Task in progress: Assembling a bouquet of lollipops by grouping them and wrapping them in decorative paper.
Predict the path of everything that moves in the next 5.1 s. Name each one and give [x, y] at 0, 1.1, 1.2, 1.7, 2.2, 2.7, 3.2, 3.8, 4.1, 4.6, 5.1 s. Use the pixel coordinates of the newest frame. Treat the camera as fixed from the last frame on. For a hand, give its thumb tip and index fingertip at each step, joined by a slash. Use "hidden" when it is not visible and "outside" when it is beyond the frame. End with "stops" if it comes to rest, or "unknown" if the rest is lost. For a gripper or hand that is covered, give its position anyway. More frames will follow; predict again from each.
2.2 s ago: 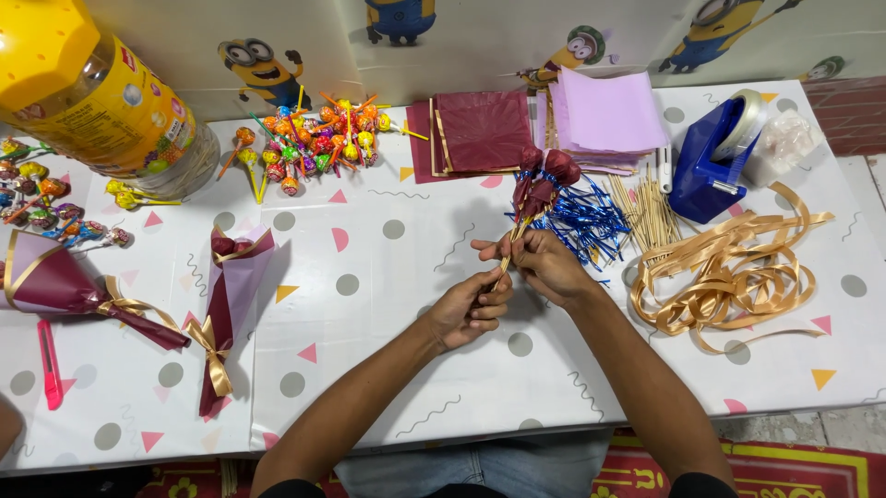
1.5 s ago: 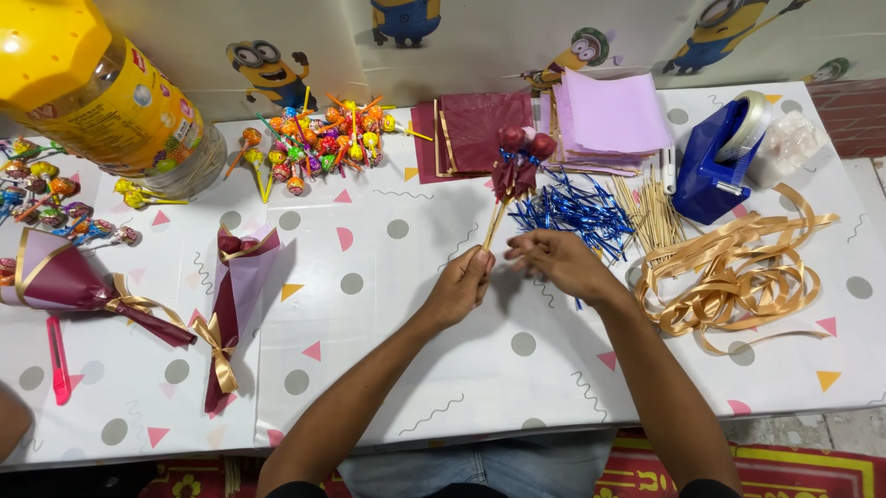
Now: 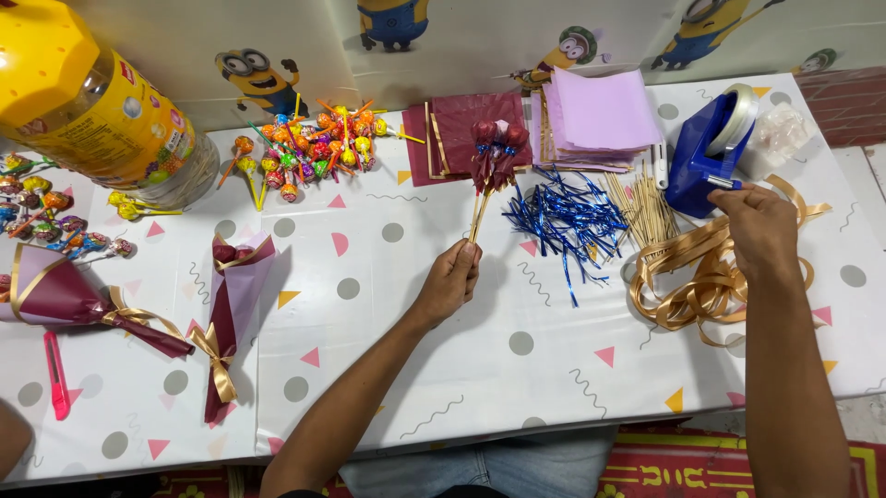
bunch of maroon-wrapped lollipops on sticks: [491, 170] [517, 186] [519, 186] [517, 187] [523, 190] [535, 200] [537, 203] [520, 190] [525, 196] [513, 201] [509, 192]
left hand: [470, 243]/[472, 268] [479, 251]/[488, 275] [480, 251]/[488, 276] [480, 251]/[486, 275] [484, 253]/[489, 278] [487, 262]/[487, 283] [483, 261]/[488, 279] [476, 254]/[485, 281] [483, 259]/[484, 286] [487, 277]/[477, 297] [491, 260]/[506, 277]
right hand: [713, 194]/[713, 195] [496, 243]/[509, 226] [494, 242]/[510, 227] [487, 246]/[506, 233] [501, 248]/[495, 248] [502, 249]/[487, 255] [504, 248]/[481, 250] [481, 254]/[482, 252] [486, 257]/[478, 258] [488, 273]/[495, 280] [492, 263]/[499, 266]

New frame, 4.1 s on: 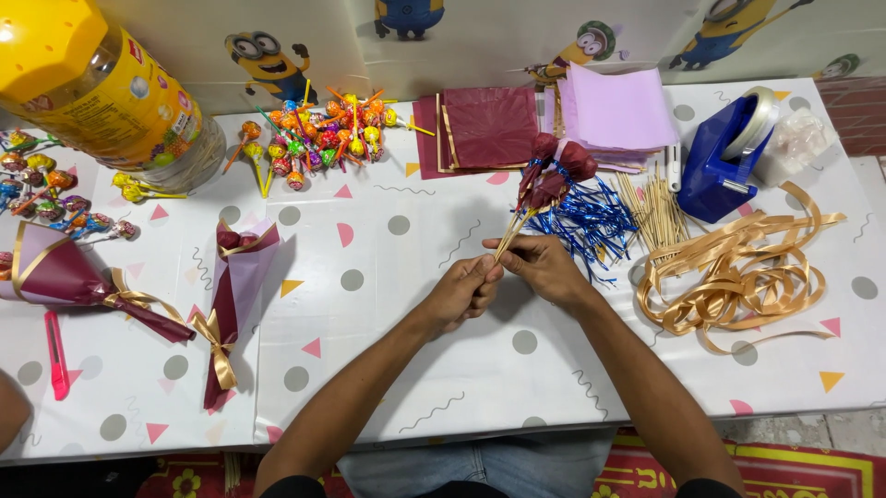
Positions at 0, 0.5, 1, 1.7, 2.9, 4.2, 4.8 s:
bunch of maroon-wrapped lollipops on sticks: [537, 192] [524, 197] [520, 188] [521, 196] [487, 213] [467, 232] [457, 222]
left hand: [491, 255]/[491, 282] [494, 273]/[483, 293] [499, 256]/[513, 274] [495, 267]/[495, 290] [490, 246]/[480, 212] [475, 238]/[437, 187] [485, 229]/[433, 170]
right hand: [495, 253]/[486, 254] [496, 269]/[503, 277] [500, 260]/[507, 263] [492, 266]/[503, 268] [485, 271]/[476, 250] [476, 285]/[474, 288] [475, 283]/[472, 297]

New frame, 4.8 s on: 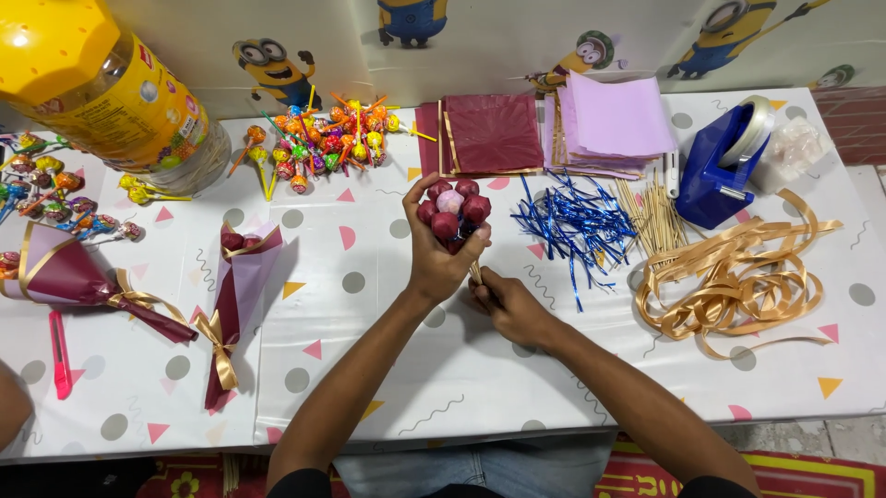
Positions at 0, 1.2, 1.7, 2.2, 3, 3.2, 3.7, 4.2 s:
bunch of maroon-wrapped lollipops on sticks: [458, 225] [467, 213] [467, 212] [475, 222] stops
left hand: [485, 232]/[434, 174] [482, 250]/[489, 236] [481, 246]/[484, 236] [487, 253]/[488, 251] [485, 266]/[467, 252] [484, 266]/[465, 243] [483, 266]/[464, 242] [426, 223]/[448, 245]
right hand: [475, 287]/[472, 300] [483, 272]/[475, 294] [477, 275]/[473, 297] [476, 284]/[470, 299] [522, 247]/[521, 243] [533, 202]/[529, 200] [504, 160]/[503, 159] [517, 161]/[511, 155]

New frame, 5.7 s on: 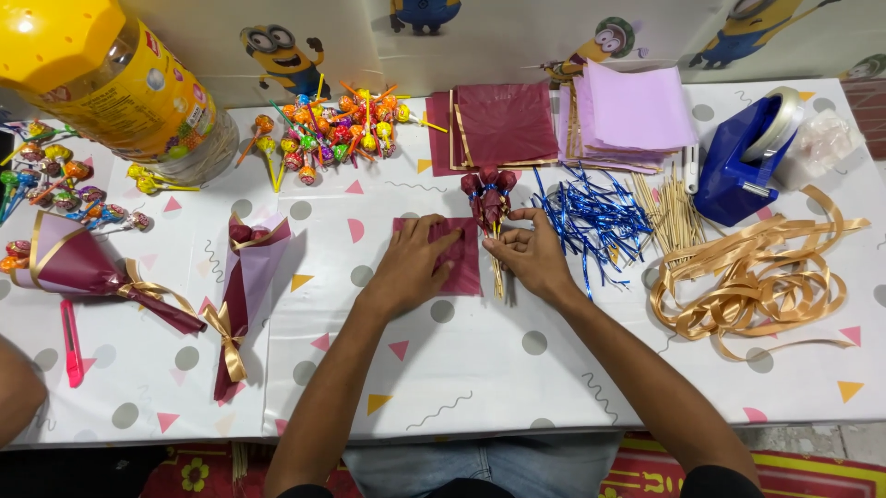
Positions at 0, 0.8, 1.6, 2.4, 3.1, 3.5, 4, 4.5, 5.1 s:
maroon wrapping paper sheet: [438, 256] [464, 265] [471, 267] [466, 263] [466, 261] [478, 267] [479, 270] [481, 268] [497, 251]
left hand: [450, 264]/[460, 235] [480, 275]/[475, 244] [480, 279]/[473, 241] [446, 238]/[411, 209] [433, 217]/[448, 217] [469, 251]/[453, 228] [469, 247]/[464, 228] [472, 238]/[462, 223] [476, 246]/[461, 232]
right hand: [487, 243]/[512, 218] [496, 251]/[504, 237] [503, 250]/[511, 225] [501, 245]/[524, 211] [498, 243]/[522, 213] [491, 244]/[518, 215] [496, 249]/[518, 220] [488, 250]/[512, 222] [494, 248]/[510, 221]

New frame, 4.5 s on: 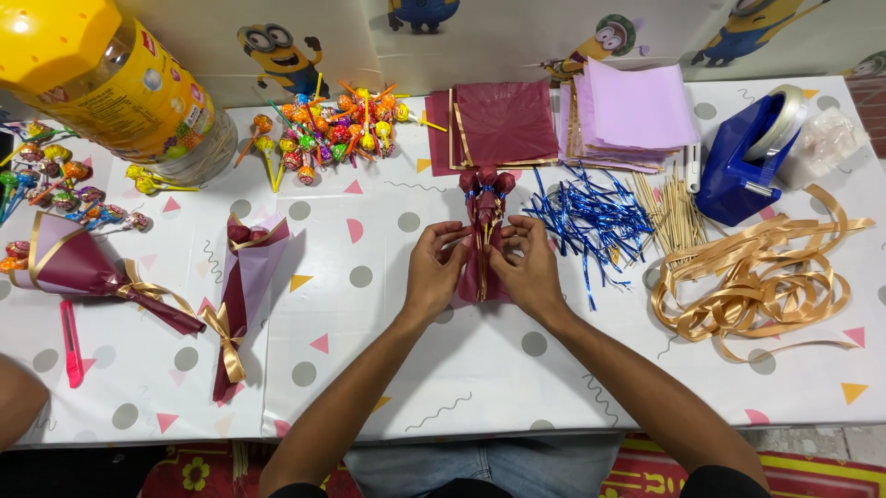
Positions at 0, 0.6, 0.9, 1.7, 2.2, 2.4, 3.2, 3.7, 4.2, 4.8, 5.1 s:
bunch of maroon-wrapped lollipops on sticks: [486, 216] [489, 215] [489, 215] [485, 222] [483, 221] [482, 219] [474, 222] [482, 218] [511, 224] [507, 222] [501, 221]
maroon wrapping paper sheet: [479, 268] [495, 251] [494, 252] [505, 268] [503, 271] [500, 275] [502, 273] [497, 276] [499, 285] [504, 279] [503, 278]
left hand: [470, 239]/[461, 223] [474, 246]/[459, 231] [474, 239]/[485, 236] [486, 246]/[484, 244] [487, 246]/[479, 240] [487, 245]/[481, 239] [485, 246]/[489, 236] [493, 250]/[491, 232] [497, 260]/[466, 226] [497, 258]/[463, 235] [493, 255]/[462, 236]
right hand: [487, 250]/[510, 222] [492, 248]/[508, 220] [490, 249]/[504, 219] [510, 242]/[503, 240] [495, 246]/[506, 243] [504, 252]/[508, 244] [504, 239]/[510, 218] [506, 226]/[509, 211] [491, 251]/[509, 205] [496, 252]/[512, 201] [504, 251]/[516, 203]

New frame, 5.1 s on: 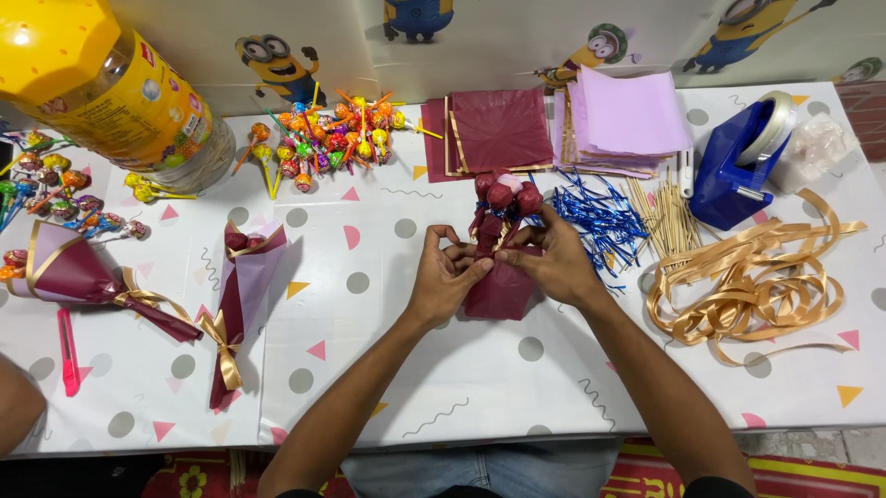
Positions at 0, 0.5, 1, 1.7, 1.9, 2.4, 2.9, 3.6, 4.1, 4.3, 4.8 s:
bunch of maroon-wrapped lollipops on sticks: [497, 227] [490, 225] [478, 226] [497, 238] [507, 229] [505, 232] [496, 232] stops
maroon wrapping paper sheet: [500, 284] [501, 287] [482, 291] [449, 288] [454, 272] [480, 284] [479, 289] [471, 291] [475, 296] [478, 294] [480, 289]
left hand: [489, 260]/[459, 242] [483, 258]/[456, 242] [481, 263]/[466, 248] [479, 268]/[490, 256] [468, 250]/[484, 249] [463, 240]/[450, 224] [484, 264]/[480, 254] [474, 257]/[478, 248] [486, 267]/[476, 254] [489, 273]/[482, 261] [492, 277]/[488, 260]
right hand: [500, 257]/[511, 209] [498, 255]/[511, 218] [483, 263]/[474, 253] [474, 271]/[485, 269] [482, 258]/[493, 255] [491, 255]/[503, 250] [486, 256]/[498, 254] [490, 255]/[506, 260] [500, 256]/[503, 250] [500, 268]/[507, 247] [505, 269]/[509, 262]

